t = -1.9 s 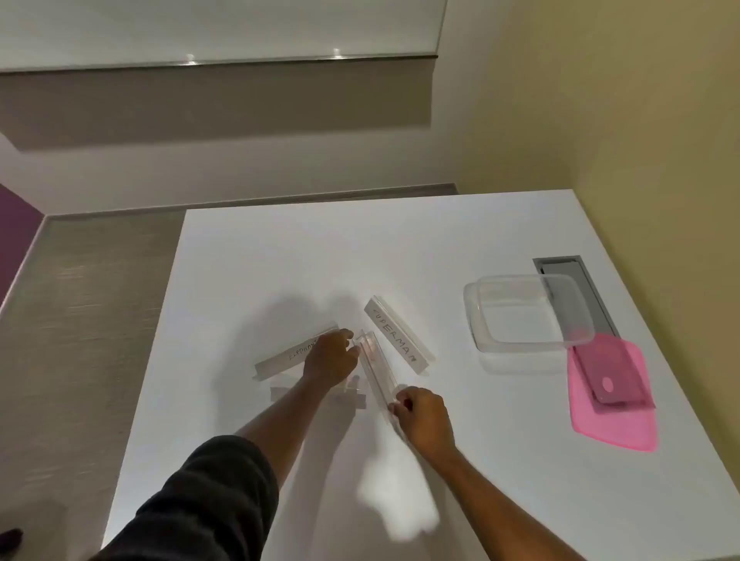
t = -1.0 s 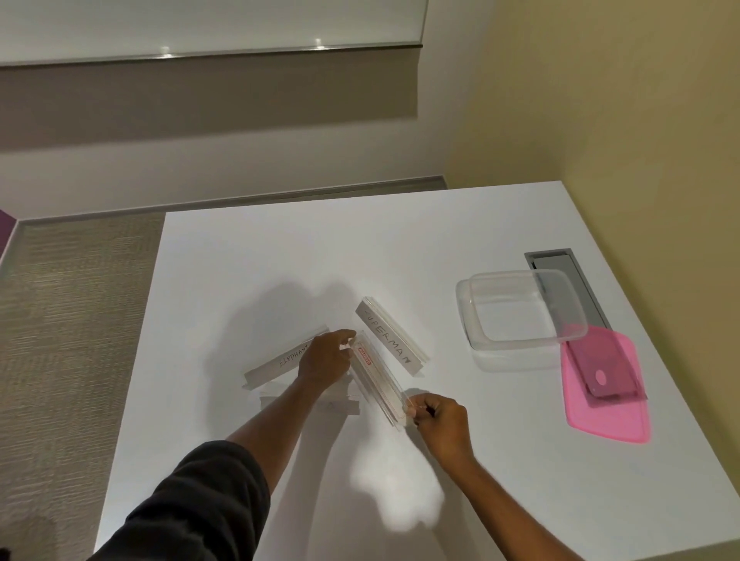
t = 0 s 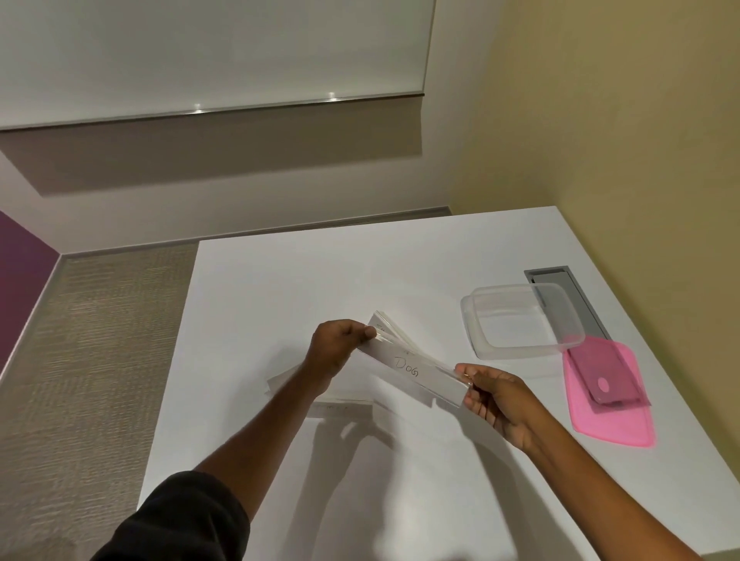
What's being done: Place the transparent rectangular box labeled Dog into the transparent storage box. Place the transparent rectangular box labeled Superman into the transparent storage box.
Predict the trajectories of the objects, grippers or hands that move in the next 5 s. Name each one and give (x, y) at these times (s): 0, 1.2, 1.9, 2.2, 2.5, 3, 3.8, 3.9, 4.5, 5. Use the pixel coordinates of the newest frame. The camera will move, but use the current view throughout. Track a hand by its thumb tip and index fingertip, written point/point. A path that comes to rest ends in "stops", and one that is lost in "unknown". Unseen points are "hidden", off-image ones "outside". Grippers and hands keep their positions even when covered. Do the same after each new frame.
transparent rectangular box labeled Dog: (413, 370) (515, 332) (538, 309) (532, 309) (524, 311) (516, 318) (519, 314) (522, 314) (513, 314) (513, 314)
left hand: (376, 328)/(372, 339) (478, 306)/(477, 317) (513, 323)/(514, 293) (507, 316)/(507, 297) (499, 316)/(500, 303) (496, 323)/(496, 311) (495, 317)/(502, 305) (506, 312)/(511, 297) (444, 318)/(441, 309) (407, 362)/(399, 350)
right hand: (472, 377)/(459, 373) (553, 356)/(542, 321) (573, 324)/(560, 299) (565, 317)/(553, 297) (558, 307)/(545, 302) (542, 318)/(535, 312) (548, 316)/(543, 311) (548, 314)/(542, 308) (474, 328)/(473, 315) (423, 367)/(430, 355)

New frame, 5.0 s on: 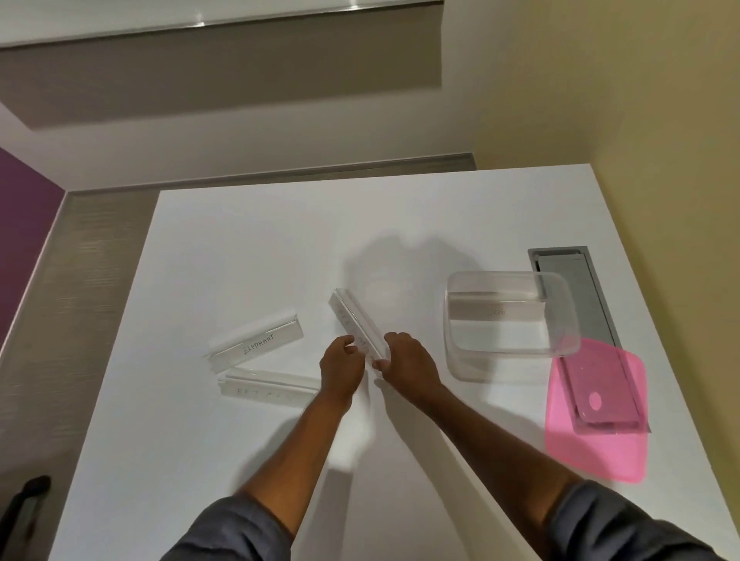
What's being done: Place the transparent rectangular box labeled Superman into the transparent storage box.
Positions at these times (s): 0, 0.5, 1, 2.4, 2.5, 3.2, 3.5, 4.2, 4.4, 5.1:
transparent rectangular box labeled Superman: (360, 327) (361, 329) (371, 336) (413, 342) (430, 333) (518, 331) (530, 319) (509, 336) (507, 339) (508, 342)
left hand: (356, 355)/(353, 338) (359, 348)/(353, 328) (334, 327)/(335, 299) (356, 310)/(366, 301) (370, 300)/(381, 289) (473, 340)/(487, 307) (484, 325)/(493, 300) (469, 338)/(475, 318) (466, 332)/(472, 323) (477, 339)/(480, 316)
right hand: (374, 363)/(386, 348) (385, 357)/(389, 348) (407, 356)/(410, 357) (456, 384)/(458, 342) (473, 377)/(473, 336) (571, 362)/(562, 317) (577, 340)/(560, 299) (553, 342)/(542, 323) (549, 346)/(537, 325) (542, 341)/(531, 317)

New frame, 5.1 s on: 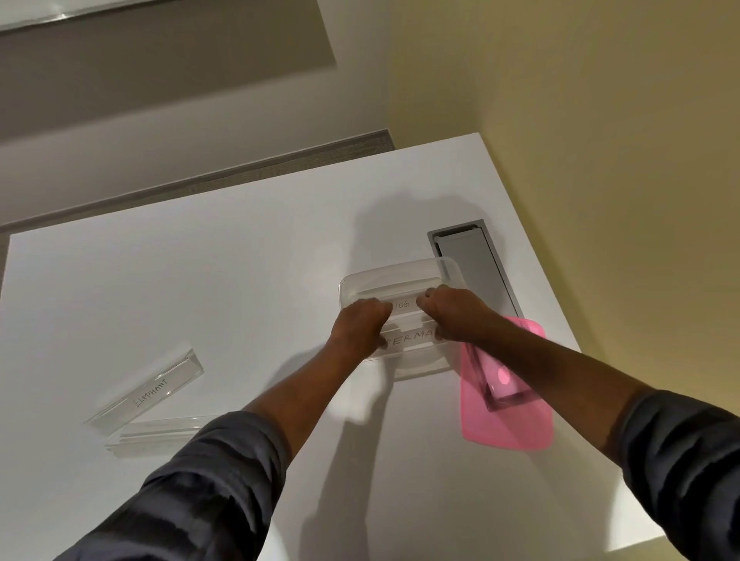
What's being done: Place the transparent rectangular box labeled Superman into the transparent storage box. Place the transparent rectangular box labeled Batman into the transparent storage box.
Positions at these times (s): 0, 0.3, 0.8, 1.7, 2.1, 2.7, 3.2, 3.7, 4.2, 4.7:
transparent rectangular box labeled Superman: (410, 337) (396, 345) (396, 345) (396, 345) (396, 345) (396, 345) (396, 345) (396, 345) (396, 345) hidden
transparent rectangular box labeled Batman: (156, 437) (156, 437) (156, 437) (174, 445) (176, 444) (220, 422) (297, 365) (370, 321) (390, 325) (398, 338)
left hand: (380, 340)/(381, 314) (360, 309)/(354, 299) (228, 381)/(235, 383) (94, 460)/(97, 442) (95, 462)/(104, 448) (150, 427)/(157, 411) (228, 371)/(229, 347) (323, 322)/(326, 295) (357, 320)/(356, 304) (365, 337)/(369, 329)
right hand: (444, 328)/(431, 306) (413, 323)/(418, 301) (296, 385)/(296, 382) (219, 447)/(216, 442) (223, 445)/(221, 441) (277, 407)/(275, 401) (358, 352)/(359, 340) (400, 333)/(395, 295) (417, 341)/(407, 303) (426, 342)/(412, 314)

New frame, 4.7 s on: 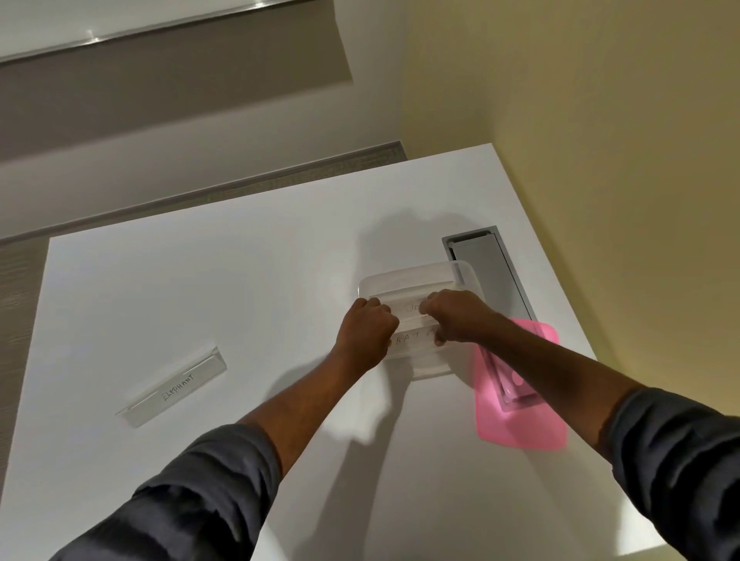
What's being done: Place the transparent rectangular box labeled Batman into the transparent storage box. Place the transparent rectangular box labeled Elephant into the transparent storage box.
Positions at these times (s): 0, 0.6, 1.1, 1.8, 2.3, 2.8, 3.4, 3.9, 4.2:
transparent rectangular box labeled Elephant: (175, 387) (175, 387) (175, 387) (177, 385) (178, 386) (190, 389) (244, 358) (319, 324) (362, 315)
left hand: (383, 337)/(386, 329) (380, 330)/(387, 326) (362, 318)/(364, 309) (111, 419)/(122, 405) (107, 425)/(111, 414) (118, 424)/(120, 411) (168, 387)/(167, 375) (248, 338)/(250, 325) (302, 321)/(305, 308)
right hand: (441, 342)/(427, 315) (441, 339)/(427, 317) (397, 317)/(396, 301) (231, 373)/(238, 354) (197, 387)/(205, 356) (214, 380)/(219, 354) (280, 354)/(279, 331) (341, 342)/(331, 300) (390, 331)/(379, 292)

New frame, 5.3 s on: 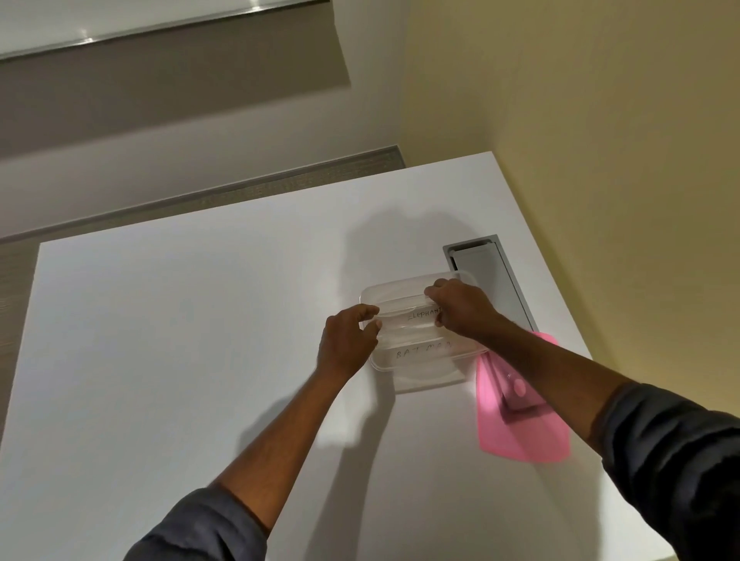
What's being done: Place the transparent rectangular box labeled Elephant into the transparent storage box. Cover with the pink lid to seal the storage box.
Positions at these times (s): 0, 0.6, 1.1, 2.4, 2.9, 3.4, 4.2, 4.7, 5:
pink lid: (521, 397) (521, 397) (521, 397) (528, 395) (535, 394) (556, 358) (486, 308) (441, 304) (430, 313)
left hand: (376, 323)/(377, 312) (374, 321)/(378, 317) (372, 322)/(378, 319) (483, 416)/(487, 417) (491, 412)/(489, 407) (548, 416)/(547, 375) (413, 317)/(423, 300) (374, 301)/(369, 286) (364, 318)/(359, 300)
right hand: (442, 316)/(435, 298) (439, 309)/(433, 298) (445, 305)/(438, 304) (561, 401)/(569, 396) (574, 400)/(572, 388) (580, 347)/(591, 336) (559, 312)/(554, 306) (509, 314)/(507, 313) (495, 324)/(495, 320)

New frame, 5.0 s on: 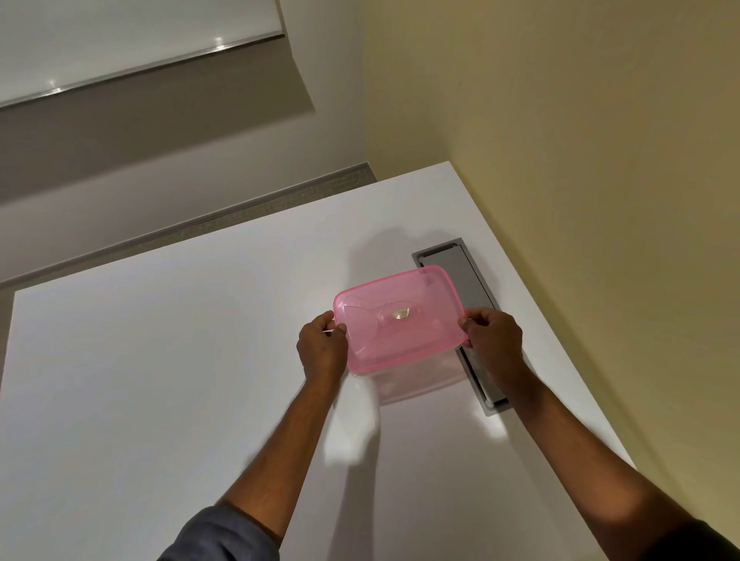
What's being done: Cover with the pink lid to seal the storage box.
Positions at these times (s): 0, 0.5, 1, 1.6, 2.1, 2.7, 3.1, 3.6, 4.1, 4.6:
left hand: (338, 329)/(333, 312) (338, 338)/(336, 322) (349, 359)/(342, 354) (350, 359)/(344, 356) (349, 356)/(343, 354) (379, 315)/(355, 290) (381, 316)/(356, 291) (381, 316)/(355, 291) (382, 315)/(355, 289) (375, 318)/(355, 294)
right hand: (462, 321)/(462, 317) (458, 326)/(459, 320) (460, 327)/(459, 336) (462, 332)/(462, 324) (405, 318)/(428, 274) (407, 315)/(428, 272) (409, 301)/(424, 274) (409, 256)/(422, 275) (412, 253)/(423, 271) (421, 308)/(439, 277)

